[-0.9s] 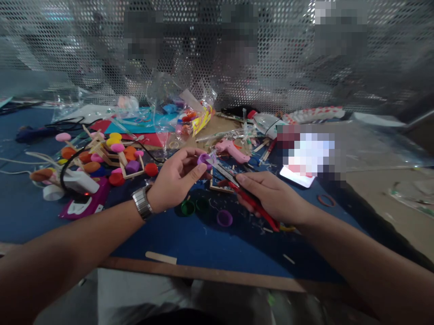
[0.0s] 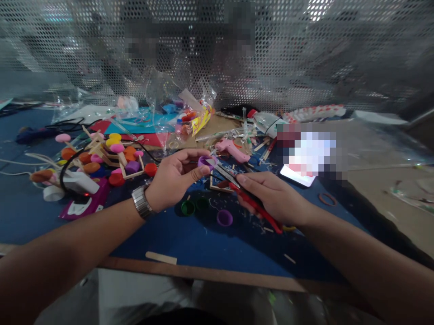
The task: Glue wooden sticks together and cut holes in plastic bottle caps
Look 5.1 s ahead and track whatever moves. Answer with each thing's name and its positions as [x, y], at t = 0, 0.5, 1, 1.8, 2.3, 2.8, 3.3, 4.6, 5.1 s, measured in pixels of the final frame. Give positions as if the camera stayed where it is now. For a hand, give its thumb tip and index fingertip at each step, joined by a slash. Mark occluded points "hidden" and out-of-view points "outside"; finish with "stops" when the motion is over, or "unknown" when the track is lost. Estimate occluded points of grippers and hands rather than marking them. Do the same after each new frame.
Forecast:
left hand: [214, 169]/[210, 155] [212, 166]/[209, 153] [214, 171]/[211, 158] [212, 166]/[209, 154] [212, 167]/[205, 154] [207, 159]/[206, 149] [212, 165]/[209, 152] [212, 165]/[206, 150] [215, 168]/[206, 150]
right hand: [230, 176]/[225, 194] [231, 176]/[243, 202] [227, 179]/[227, 200] [228, 179]/[239, 202] [229, 178]/[238, 201] [232, 174]/[231, 194] [230, 172]/[234, 193] [229, 175]/[243, 200] [230, 177]/[245, 203]

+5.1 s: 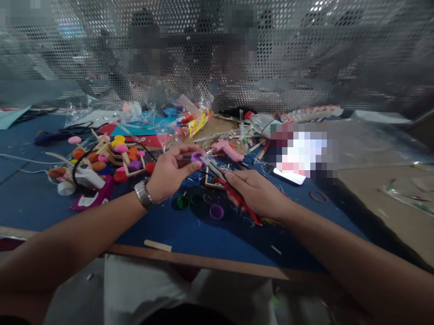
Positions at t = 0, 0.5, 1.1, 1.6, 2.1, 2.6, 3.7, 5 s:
left hand: [206, 166]/[200, 150] [202, 162]/[199, 150] [203, 162]/[203, 154] [202, 162]/[205, 154] [197, 158]/[198, 150] [203, 162]/[203, 155] [201, 159]/[201, 155] [199, 158]/[196, 153]
right hand: [220, 174]/[233, 198] [219, 172]/[228, 190] [221, 173]/[227, 193] [220, 173]/[228, 191] [220, 173]/[228, 192] [218, 174]/[222, 193] [218, 175]/[221, 193] [218, 174]/[218, 191]

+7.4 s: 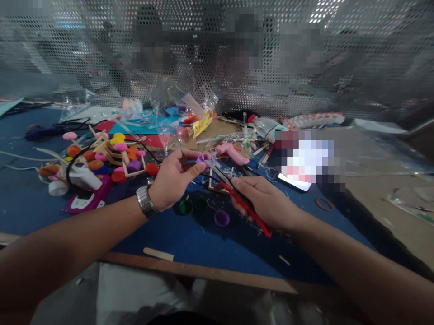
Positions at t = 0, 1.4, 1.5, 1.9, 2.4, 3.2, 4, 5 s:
right hand: [225, 178]/[231, 199] [226, 177]/[229, 196] [226, 177]/[232, 196] [226, 178]/[232, 196] [225, 177]/[226, 195] [224, 178]/[221, 194] [224, 178]/[224, 196] [224, 176]/[220, 193]

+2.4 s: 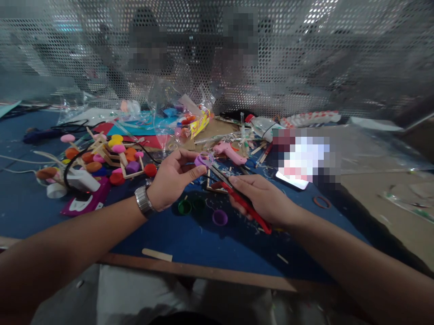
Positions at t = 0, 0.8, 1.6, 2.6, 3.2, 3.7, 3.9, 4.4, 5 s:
purple bottle cap: [201, 162] [201, 165] [201, 164] [198, 161] [205, 170] [204, 186] [205, 187] [210, 187] [212, 187]
red and black utility knife: [241, 198] [240, 198] [239, 197] [239, 197] [238, 181] [241, 171] [248, 165] [249, 168] [257, 162]
left hand: [208, 168]/[199, 158] [210, 171]/[197, 162] [210, 169]/[196, 161] [208, 165]/[197, 158] [212, 166]/[206, 164] [217, 176]/[211, 185] [217, 176]/[214, 186] [221, 190]/[220, 185] [217, 190]/[201, 194]
right hand: [222, 177]/[224, 195] [221, 178]/[219, 194] [221, 178]/[221, 196] [221, 176]/[217, 193] [225, 172]/[227, 184] [232, 166]/[230, 174] [234, 164]/[234, 171] [228, 174]/[235, 172] [236, 164]/[245, 164]

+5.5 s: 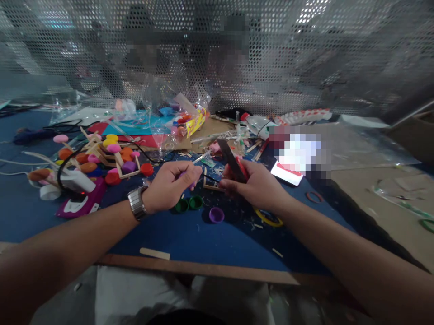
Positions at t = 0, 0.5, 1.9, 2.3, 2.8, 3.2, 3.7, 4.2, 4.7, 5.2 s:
purple bottle cap: [193, 185] [184, 170] [189, 176] hidden hidden hidden hidden hidden hidden [186, 187]
purple bottle cap: [216, 215] [216, 215] [220, 192] [219, 190] [217, 189] [217, 192] [216, 188] [215, 186] [208, 176] [198, 165]
red and black utility knife: [233, 166] [231, 169] [238, 171] [243, 166] [246, 165] [246, 167] [253, 163] [254, 167] [252, 164] [220, 178]
left hand: [204, 169]/[190, 186] [199, 167]/[188, 173] [191, 182]/[198, 179] [205, 183]/[197, 176] [199, 176]/[186, 168] [201, 180]/[189, 170] [209, 178]/[202, 171] [217, 190]/[215, 180] [209, 181]/[208, 171] [200, 168]/[198, 158]
right hand: [216, 183]/[226, 177] [217, 188]/[227, 185] [216, 199]/[230, 186] [215, 196]/[234, 182] [215, 196]/[235, 182] [214, 200]/[235, 186] [215, 197]/[238, 184] [214, 195]/[237, 188] [216, 188]/[236, 184] [221, 177]/[215, 178]

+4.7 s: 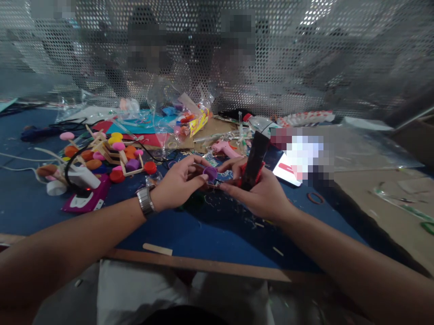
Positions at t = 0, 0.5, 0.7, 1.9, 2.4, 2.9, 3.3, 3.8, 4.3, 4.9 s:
purple bottle cap: [211, 174] [200, 163] [199, 163] [195, 169] [196, 172] stops
red and black utility knife: [254, 162] [222, 176] [220, 175] [221, 182] [222, 184] stops
left hand: [211, 179]/[210, 169] [202, 166]/[201, 156] [201, 167]/[203, 156] [214, 180]/[205, 170] [216, 183]/[205, 174] stops
right hand: [219, 186]/[238, 182] [224, 175]/[218, 177] [223, 175]/[217, 177] [218, 184]/[215, 183] [217, 186]/[215, 183] stops

